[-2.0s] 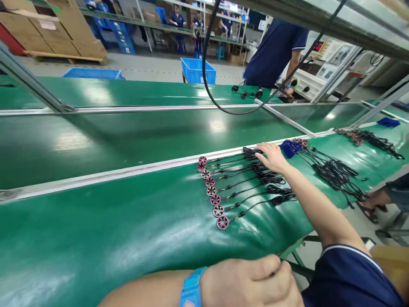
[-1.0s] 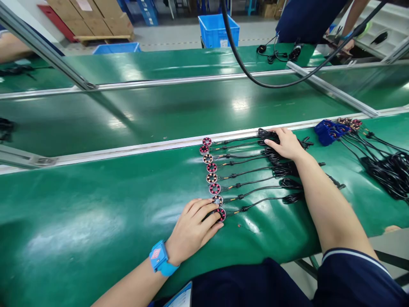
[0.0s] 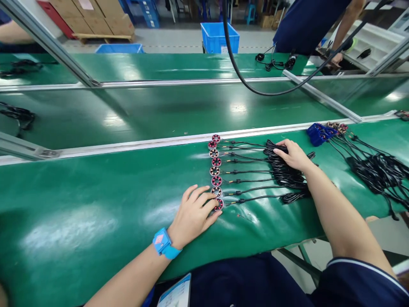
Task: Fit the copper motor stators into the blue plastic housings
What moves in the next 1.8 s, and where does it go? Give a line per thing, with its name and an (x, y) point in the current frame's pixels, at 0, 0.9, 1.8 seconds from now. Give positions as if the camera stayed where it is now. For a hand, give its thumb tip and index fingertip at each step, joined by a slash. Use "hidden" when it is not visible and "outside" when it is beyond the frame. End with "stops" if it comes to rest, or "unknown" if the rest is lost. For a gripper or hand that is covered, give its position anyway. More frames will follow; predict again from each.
bunch of copper stators with black cables: (262, 172) (260, 182) (267, 175)
left hand: (219, 209)/(218, 205) (206, 198)/(205, 197) (213, 189)/(212, 185)
right hand: (275, 150)/(276, 146) (280, 218)/(284, 176) (280, 195)/(285, 162)

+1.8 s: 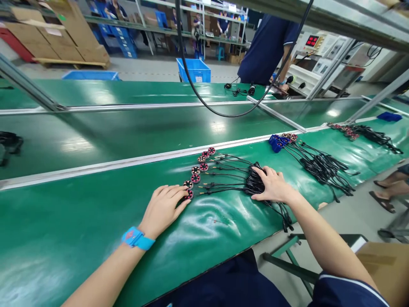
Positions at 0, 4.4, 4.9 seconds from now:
bunch of copper stators with black cables: (238, 179) (281, 172) (281, 172)
right hand: (252, 196)/(253, 167) outside unknown

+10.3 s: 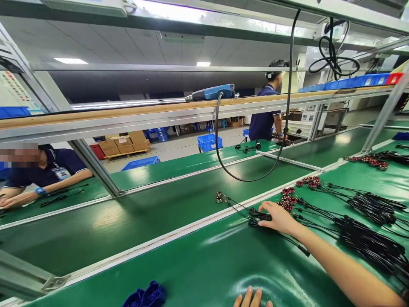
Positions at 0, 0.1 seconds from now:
right hand: (258, 222)/(257, 212) (251, 219)/(249, 207)

